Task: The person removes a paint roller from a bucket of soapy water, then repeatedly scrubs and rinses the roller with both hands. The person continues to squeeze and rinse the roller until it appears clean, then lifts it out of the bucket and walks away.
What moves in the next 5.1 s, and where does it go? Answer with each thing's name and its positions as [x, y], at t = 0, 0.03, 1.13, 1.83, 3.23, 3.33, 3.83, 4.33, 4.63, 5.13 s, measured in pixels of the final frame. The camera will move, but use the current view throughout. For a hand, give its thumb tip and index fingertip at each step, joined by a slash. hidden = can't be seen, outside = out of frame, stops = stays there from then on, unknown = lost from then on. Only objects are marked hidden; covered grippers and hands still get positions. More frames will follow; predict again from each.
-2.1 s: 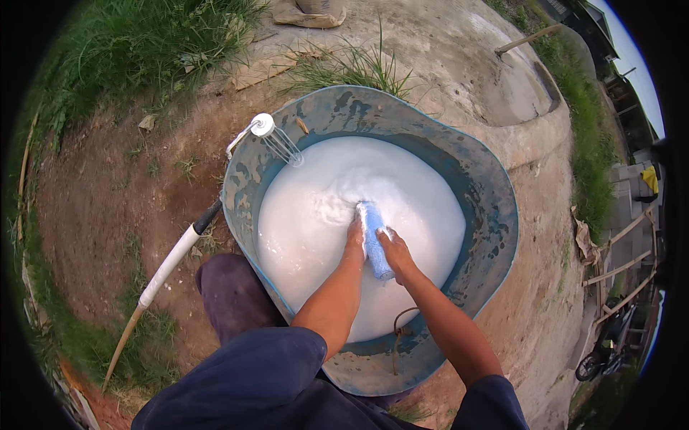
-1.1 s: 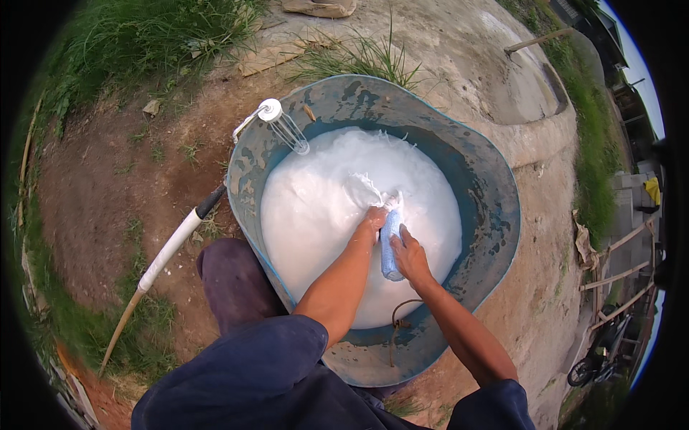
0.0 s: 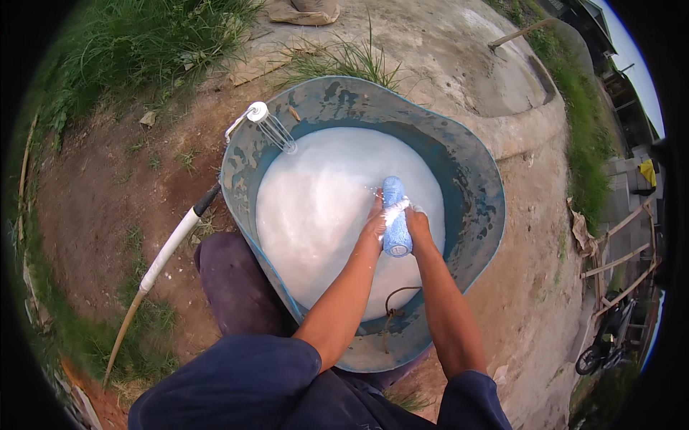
blue paint roller sleeve: [395, 218] [393, 217] [387, 232] [396, 177] [410, 178] [414, 176] [417, 192] [421, 200] [409, 197] [417, 198]
left hand: [397, 197]/[379, 189] [399, 199]/[379, 188] [363, 161]/[369, 162] [388, 167]/[394, 178] [409, 177]/[405, 163] [423, 195]/[410, 162] [419, 222]/[416, 167] [414, 241]/[427, 197] [409, 185]/[409, 178] [419, 188]/[421, 180]
right hand: [400, 210]/[402, 209] [401, 208]/[402, 207] [414, 261]/[390, 255] [389, 217]/[391, 215] [408, 182]/[420, 170] [421, 168]/[430, 162] [432, 152]/[441, 141] [436, 164]/[444, 166] [414, 175]/[427, 164] [445, 136]/[439, 144]

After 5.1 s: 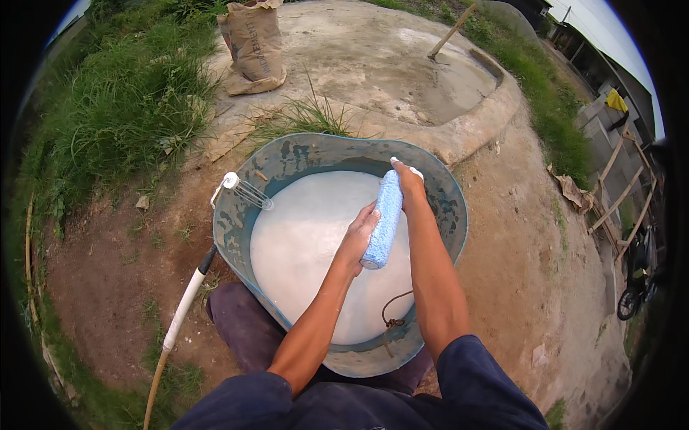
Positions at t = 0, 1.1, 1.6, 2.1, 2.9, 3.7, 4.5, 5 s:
blue paint roller sleeve: [383, 219] [391, 201] [396, 202] [388, 197] [382, 196] [387, 202] [384, 202] [341, 226]
left hand: [376, 209]/[381, 203] [393, 221]/[385, 192] [392, 220]/[385, 188] [386, 214]/[377, 183] [381, 214]/[373, 181] [383, 222]/[380, 188] [362, 195]/[379, 185] [338, 225]/[341, 226]
right hand: [393, 159]/[392, 168] [414, 153]/[403, 154] [410, 163]/[425, 141] [425, 156]/[428, 147] [407, 160]/[409, 150] [421, 172]/[425, 172] [493, 172]/[500, 167] [344, 229]/[353, 222]

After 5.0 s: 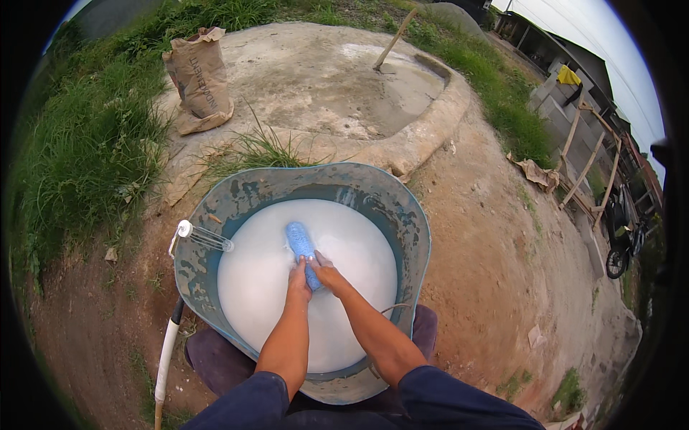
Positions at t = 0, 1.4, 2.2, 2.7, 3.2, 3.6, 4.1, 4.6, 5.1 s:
blue paint roller sleeve: [305, 255] [330, 261] [326, 247] [332, 283] [331, 248] [325, 275] [324, 237] [331, 248] [320, 258]
left hand: [302, 255]/[306, 255] [341, 256]/[336, 255] [327, 237]/[328, 240] [296, 243]/[308, 237] [347, 245]/[329, 240] [301, 231]/[310, 227] [346, 235]/[326, 235] [327, 247]/[333, 237] [318, 239]/[322, 244]
right hand: [307, 258]/[316, 249] [338, 281]/[350, 269] [337, 272]/[347, 256] [350, 290]/[342, 302] [347, 282]/[358, 259] [348, 292]/[334, 303] [351, 265]/[357, 244] [353, 249]/[336, 267] [327, 287]/[339, 266]

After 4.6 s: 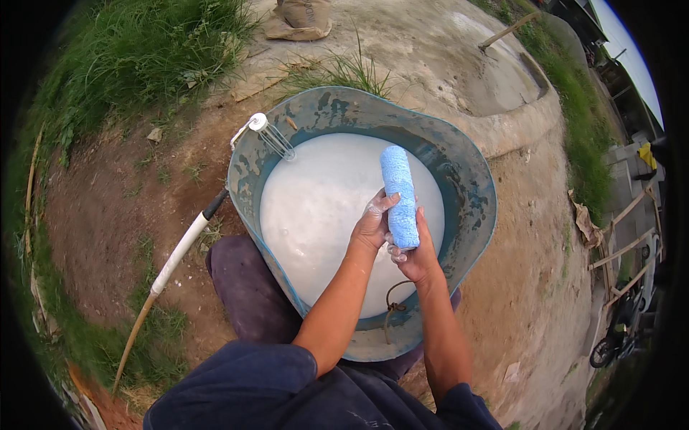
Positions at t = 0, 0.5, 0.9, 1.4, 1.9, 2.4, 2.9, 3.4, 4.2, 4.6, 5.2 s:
blue paint roller sleeve: [399, 197] [381, 202] [385, 205] [354, 208] [339, 207] [323, 214] [329, 225] [354, 233] [370, 228] [378, 225] [400, 186]
left hand: [397, 195]/[403, 187] [387, 182]/[386, 189] [387, 184]/[391, 191] [342, 191]/[358, 196] [330, 191]/[325, 207] [319, 199]/[299, 221] [341, 215]/[339, 223] [345, 223]/[360, 225] [364, 248]/[358, 253] [369, 201]/[375, 211] [389, 186]/[390, 183]
right hand: [422, 208]/[397, 218] [380, 233]/[398, 218] [392, 212]/[395, 220] [369, 209]/[373, 200] [367, 212]/[367, 207] [354, 223]/[352, 220] [353, 231]/[356, 232] [350, 230]/[371, 229] [361, 239]/[365, 236] [385, 200]/[383, 207] [404, 170]/[406, 169]

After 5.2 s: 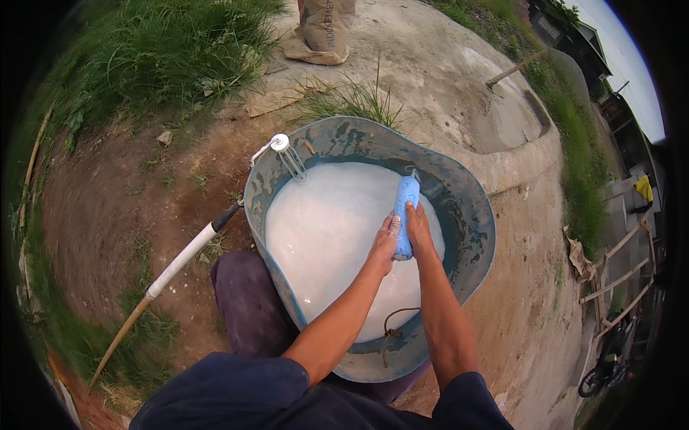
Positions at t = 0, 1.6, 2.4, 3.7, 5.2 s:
blue paint roller sleeve: [405, 217] [409, 228] [426, 242] [420, 220] [401, 254]
left hand: [395, 217]/[395, 214] [413, 249]/[403, 214] [417, 249]/[419, 234] [405, 212]/[398, 196] [403, 212]/[398, 189]
right hand: [410, 202]/[412, 201] [427, 189]/[425, 188] [456, 209]/[452, 191] [425, 219]/[435, 200] [413, 244]/[399, 230]

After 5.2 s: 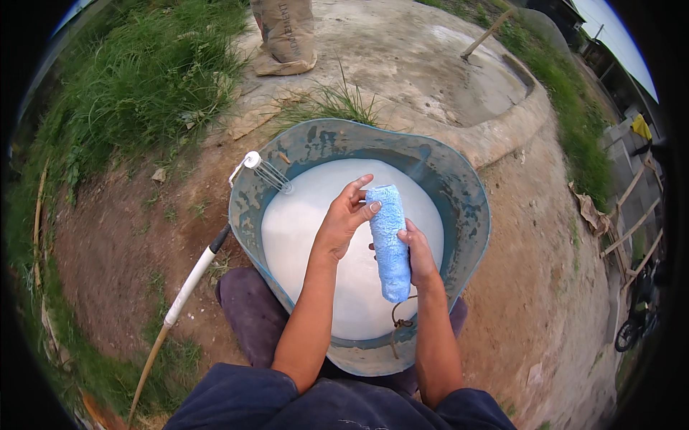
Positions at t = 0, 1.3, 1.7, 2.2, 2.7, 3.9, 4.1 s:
blue paint roller sleeve: [390, 243] [376, 240] [381, 243] [372, 235] [365, 212] [381, 236] [377, 213]
left hand: [380, 201]/[374, 180] [383, 202]/[369, 203] [374, 195]/[388, 202] [373, 191]/[372, 191] [372, 231]/[355, 236] [374, 198]/[377, 201] [386, 207]/[382, 206]
right hand: [399, 231]/[386, 219] [373, 233]/[388, 230] [394, 230]/[383, 241] [367, 268]/[368, 256] [363, 241]/[380, 225] [378, 254]/[388, 259] [384, 245]/[398, 236]

